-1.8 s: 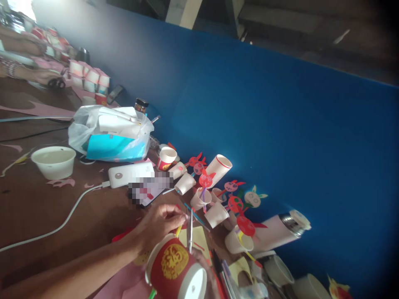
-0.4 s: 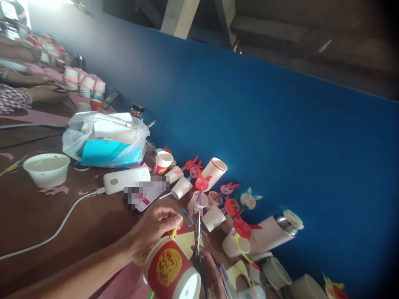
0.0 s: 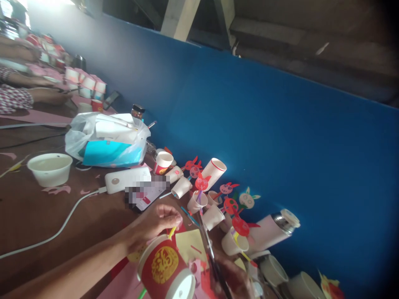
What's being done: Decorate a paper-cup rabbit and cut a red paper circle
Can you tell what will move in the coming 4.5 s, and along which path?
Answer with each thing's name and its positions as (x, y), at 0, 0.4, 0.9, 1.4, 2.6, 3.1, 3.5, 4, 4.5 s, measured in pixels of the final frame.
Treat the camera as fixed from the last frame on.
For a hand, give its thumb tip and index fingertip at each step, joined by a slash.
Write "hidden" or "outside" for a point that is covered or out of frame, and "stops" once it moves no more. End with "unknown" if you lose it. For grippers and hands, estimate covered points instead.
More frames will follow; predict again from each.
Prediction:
red paper cup with yellow rabbit and straws: (166, 270) (176, 255) (172, 260) (180, 285) (201, 271) (214, 245) (201, 233) (199, 235) (197, 237)
black-handled scissors: (210, 250) (224, 250) (203, 257) outside stops
left hand: (185, 217)/(180, 227) (185, 216)/(180, 224) (184, 218)/(180, 229) (200, 239)/(196, 247) (179, 258)/(177, 278) (213, 253)/(218, 246) (205, 236)/(210, 233) (199, 234)/(204, 228) unknown

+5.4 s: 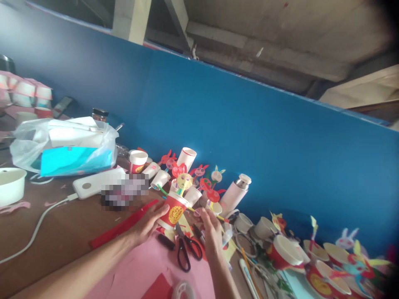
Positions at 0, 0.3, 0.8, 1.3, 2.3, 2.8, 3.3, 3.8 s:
red paper cup with yellow rabbit and straws: (174, 212) (174, 213) (174, 211) (171, 206) (154, 192) (164, 198) (165, 199) (167, 201)
black-handled scissors: (184, 244) (184, 244) (184, 244) (184, 244) (190, 238) (195, 236) stops
left hand: (172, 204)/(177, 207) (172, 206)/(178, 203) (170, 205)/(173, 204) (168, 201)/(173, 203) (151, 188)/(155, 190) (161, 191)/(164, 196) unknown
right hand: (203, 208)/(196, 212) (199, 212)/(196, 217) (207, 208)/(198, 210) (193, 221)/(190, 228) (197, 245)/(191, 238) (199, 248)/(194, 235) (200, 249)/(195, 235) (201, 245)/(198, 233)

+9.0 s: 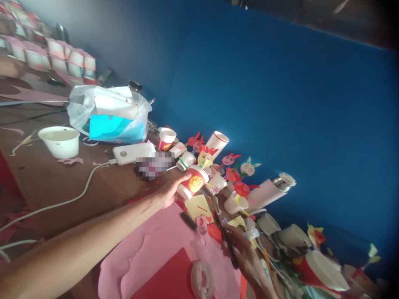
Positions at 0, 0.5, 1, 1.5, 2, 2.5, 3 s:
black-handled scissors: (224, 230) (226, 231) (227, 231) (226, 231) (220, 232) (214, 232) (216, 233)
left hand: (190, 173)/(195, 180) (190, 175)/(195, 183) (191, 175)/(196, 183) (190, 175)/(195, 183) (190, 175)/(195, 183) (190, 180)/(195, 180) (193, 190)/(198, 184)

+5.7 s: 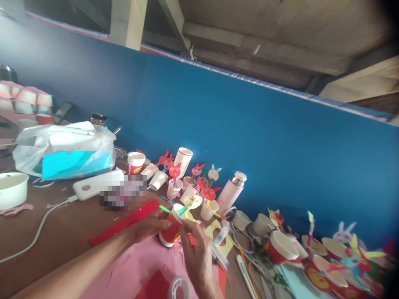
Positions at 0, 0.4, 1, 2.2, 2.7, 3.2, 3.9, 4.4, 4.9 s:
red paper cup with yellow rabbit and straws: (173, 229) (176, 231) (179, 239) hidden (175, 220) (183, 205) (178, 208) stops
right hand: (186, 229)/(182, 223) (197, 220)/(204, 208) (197, 220)/(196, 216) (207, 219)/(208, 213) (180, 232)/(183, 215) (189, 211)/(185, 216) (187, 219)/(184, 212) (189, 264)/(183, 266) (185, 268)/(180, 276)

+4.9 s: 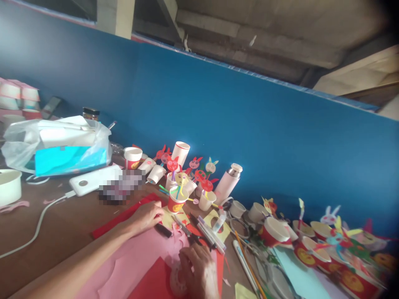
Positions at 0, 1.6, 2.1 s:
clear tape roll: (179, 278) (222, 241) (215, 260)
small black oblong tool: (163, 230) (169, 232) (157, 210)
left hand: (161, 217)/(156, 224) (171, 244)/(177, 237) (156, 210)/(161, 212)
right hand: (186, 254)/(181, 261) (222, 253)/(220, 231) (217, 270)/(209, 245)

